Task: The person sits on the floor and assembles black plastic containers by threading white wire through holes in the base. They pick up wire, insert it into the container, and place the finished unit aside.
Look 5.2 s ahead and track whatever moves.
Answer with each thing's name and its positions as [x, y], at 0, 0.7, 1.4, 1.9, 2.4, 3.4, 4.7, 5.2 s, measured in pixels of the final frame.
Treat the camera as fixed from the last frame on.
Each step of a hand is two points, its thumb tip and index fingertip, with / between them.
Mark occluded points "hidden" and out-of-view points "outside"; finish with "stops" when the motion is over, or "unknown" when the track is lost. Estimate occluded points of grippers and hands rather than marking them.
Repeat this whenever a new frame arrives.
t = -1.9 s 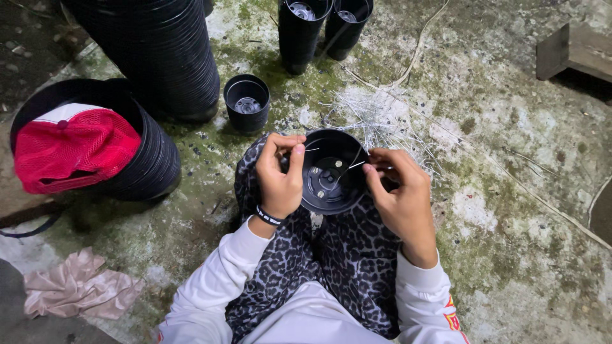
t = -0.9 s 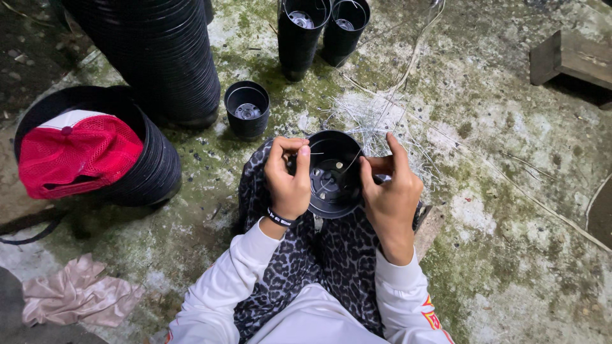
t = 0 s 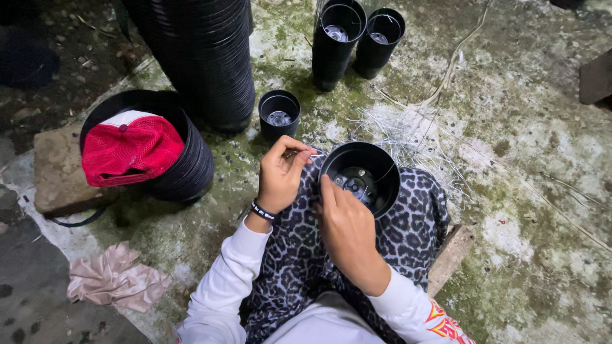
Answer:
white wire hanger: [319, 119] [373, 95] [375, 94] [385, 98] [333, 90] [366, 85] [347, 105] [366, 105]
left hand: [308, 151]/[307, 148] [329, 163]/[329, 161] [332, 162]/[331, 160] [339, 172]/[336, 164] [336, 191]/[332, 184] [348, 194]/[343, 191] [351, 197]/[348, 193] [355, 188]/[351, 185]
right hand: [317, 203]/[322, 175] [383, 188]/[385, 177] [381, 188]/[382, 177] [372, 196]/[371, 187] [371, 211]/[367, 202] [366, 190]/[363, 179] [359, 195]/[362, 191] [360, 194]/[365, 189]

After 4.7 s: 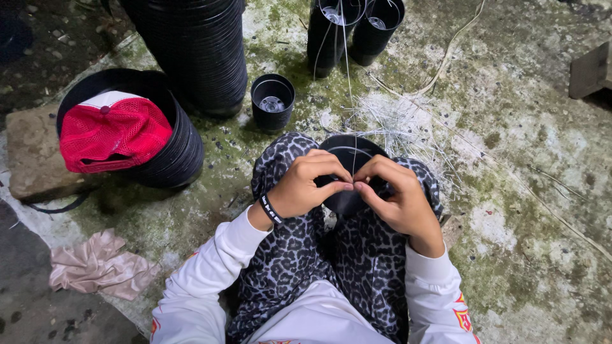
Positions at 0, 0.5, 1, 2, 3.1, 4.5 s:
white wire hanger: [350, 91] [370, 92] [394, 92] [397, 88] [413, 88] [414, 86]
left hand: [350, 188]/[347, 183] [354, 179]/[350, 176] [353, 178]/[351, 173] [350, 194]/[346, 190] [344, 191]/[341, 181] [340, 199]/[334, 190]
right hand: [358, 186]/[361, 182] [359, 185]/[364, 180] [347, 198]/[346, 193] [358, 190]/[354, 180] [354, 199]/[354, 190] [355, 191]/[355, 188]

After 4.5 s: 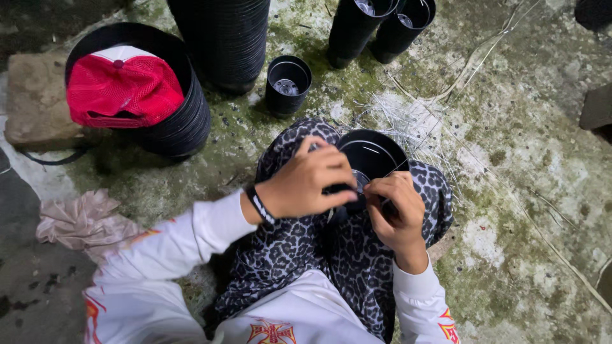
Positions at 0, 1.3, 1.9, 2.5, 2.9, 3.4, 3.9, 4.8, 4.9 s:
black plastic pot: [369, 169] [368, 169] [371, 172] [386, 215] [372, 174] [368, 169] [370, 169] [369, 174] [368, 175]
white wire hanger: [449, 96] [458, 93] [461, 94] [433, 72] [398, 75] [420, 82] [430, 87] [394, 77] [409, 77]
left hand: [353, 200]/[348, 189] [351, 201]/[351, 196] [351, 188]/[348, 175] [351, 209]/[353, 203] [372, 191]/[372, 185] [374, 196]/[371, 190] [376, 194]/[375, 190] [373, 208]/[381, 193] [373, 208]/[376, 202]
right hand: [368, 193]/[370, 190] [367, 197]/[368, 193] [372, 197]/[399, 184] [452, 203]/[474, 191] [414, 183]/[426, 167] [386, 188]/[387, 180] [391, 183]/[391, 181] [395, 207]/[393, 189] [386, 213]/[386, 196]

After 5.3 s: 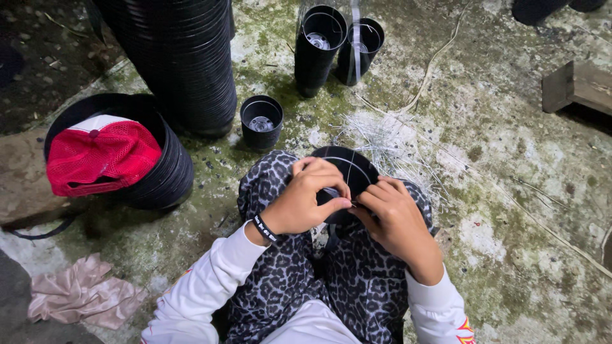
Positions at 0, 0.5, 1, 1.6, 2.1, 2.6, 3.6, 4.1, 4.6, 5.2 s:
black plastic pot: [342, 182] [358, 180] [351, 183] [348, 185] [324, 262] [370, 186] [348, 198] [341, 204] [391, 111] [390, 16]
white wire hanger: [357, 86] [378, 82] [347, 93] [343, 87] [405, 85] [398, 98] [342, 115] [335, 118] hidden hidden
left hand: [348, 205]/[342, 200] [336, 191]/[327, 185] [324, 194]/[322, 183] [323, 196]/[314, 175] [314, 196]/[324, 183] [349, 200]/[346, 189] [345, 55]/[350, 87] [338, 51]/[340, 81] unknown
right hand: [354, 212]/[361, 206] [341, 210]/[343, 207] [338, 217]/[338, 212] [339, 220]/[336, 214] [388, 243]/[388, 230] [345, 217]/[350, 180] [331, 236]/[324, 222] [318, 239]/[326, 236] [394, 152]/[380, 136] [390, 72]/[382, 63]

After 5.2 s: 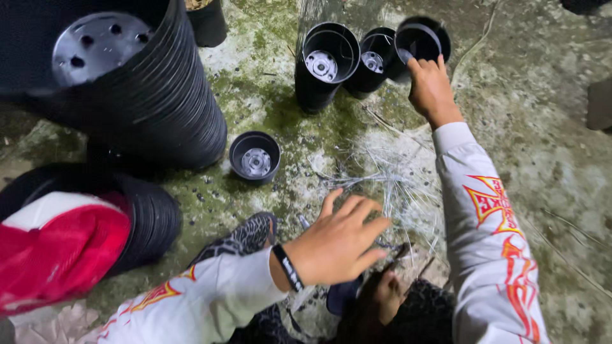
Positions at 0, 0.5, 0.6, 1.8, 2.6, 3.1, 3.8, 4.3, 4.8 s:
black plastic pot: [419, 50] [384, 37] [380, 40] [376, 42] [377, 66] hidden hidden hidden hidden
bundle of white wires: [384, 177] [384, 177] [384, 177] [384, 177] [384, 177] [384, 177] [384, 177] [424, 191] [424, 197]
left hand: [384, 255]/[387, 222] [370, 251]/[374, 214] [368, 258]/[373, 219] [367, 257]/[373, 217] [352, 246]/[356, 211] [337, 249]/[341, 219] [338, 244]/[337, 214] stops
right hand: [419, 80]/[409, 67] [396, 77]/[391, 72] [391, 77]/[384, 73] [348, 71]/[358, 67] [344, 169]/[346, 162] [359, 220]/[370, 212] [348, 202]/[358, 193] [360, 183]/[365, 175] [363, 195]/[372, 194]

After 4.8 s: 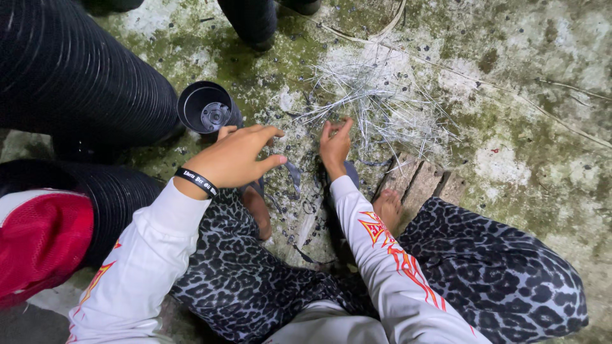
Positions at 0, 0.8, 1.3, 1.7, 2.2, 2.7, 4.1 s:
bundle of white wires: [375, 100] [375, 61] [366, 94] [372, 90] [360, 104] [401, 86] [372, 105]
left hand: [282, 162]/[281, 135] [274, 166]/[272, 138] [273, 172]/[272, 143] [272, 169]/[273, 137] [274, 167]/[275, 136] [279, 160]/[279, 129] [283, 157]/[281, 127]
right hand: [329, 123]/[339, 120] outside outside/[432, 7] [419, 30]/[421, 33] [427, 34]/[431, 42] outside [410, 17]/[400, 17]

